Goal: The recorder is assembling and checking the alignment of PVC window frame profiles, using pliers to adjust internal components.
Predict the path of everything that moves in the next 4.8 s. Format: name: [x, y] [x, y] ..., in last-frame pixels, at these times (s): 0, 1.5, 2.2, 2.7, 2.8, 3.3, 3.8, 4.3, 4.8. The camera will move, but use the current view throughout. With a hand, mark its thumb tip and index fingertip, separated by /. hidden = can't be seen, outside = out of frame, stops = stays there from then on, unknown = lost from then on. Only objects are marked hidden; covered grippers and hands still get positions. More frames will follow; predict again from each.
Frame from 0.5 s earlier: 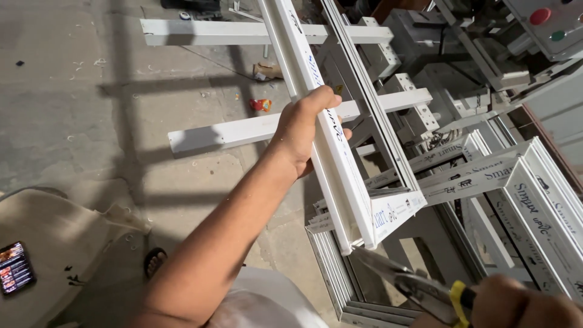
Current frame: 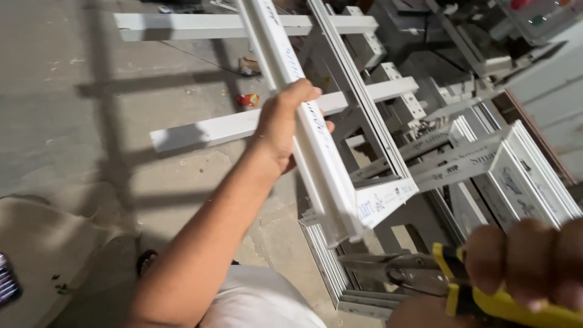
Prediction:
white PVC window frame: [315, 123] [326, 134] [328, 132] [328, 127] [326, 125] [335, 130] [331, 129] stops
pliers with yellow and black handles: hidden [508, 291] [455, 277] [415, 268] [404, 267] [408, 262] [500, 290] [437, 274] [414, 274]
left hand: [314, 89]/[318, 97] [328, 95]/[326, 96] [325, 98]/[329, 105] [323, 95]/[328, 102] [324, 94]/[328, 102] [330, 97]/[336, 103] [327, 98]/[334, 106] [326, 96]/[331, 106] [323, 99]/[329, 108]

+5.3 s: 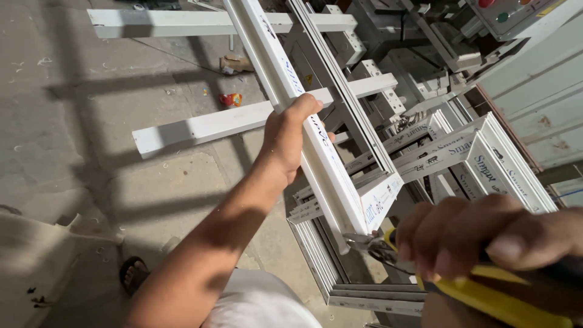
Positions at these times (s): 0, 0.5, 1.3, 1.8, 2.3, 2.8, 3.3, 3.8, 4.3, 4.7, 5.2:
pliers with yellow and black handles: [428, 264] [428, 272] [445, 287] [402, 272] [428, 274] [416, 279] [387, 284] [418, 279] [438, 287] [401, 283] [376, 284]
right hand: [536, 271]/[499, 243] [507, 316]/[496, 314] outside/[507, 323] [506, 325]/[487, 327] [483, 233]/[475, 252] outside outside [505, 316]/[517, 322] [493, 325]/[506, 326] outside outside

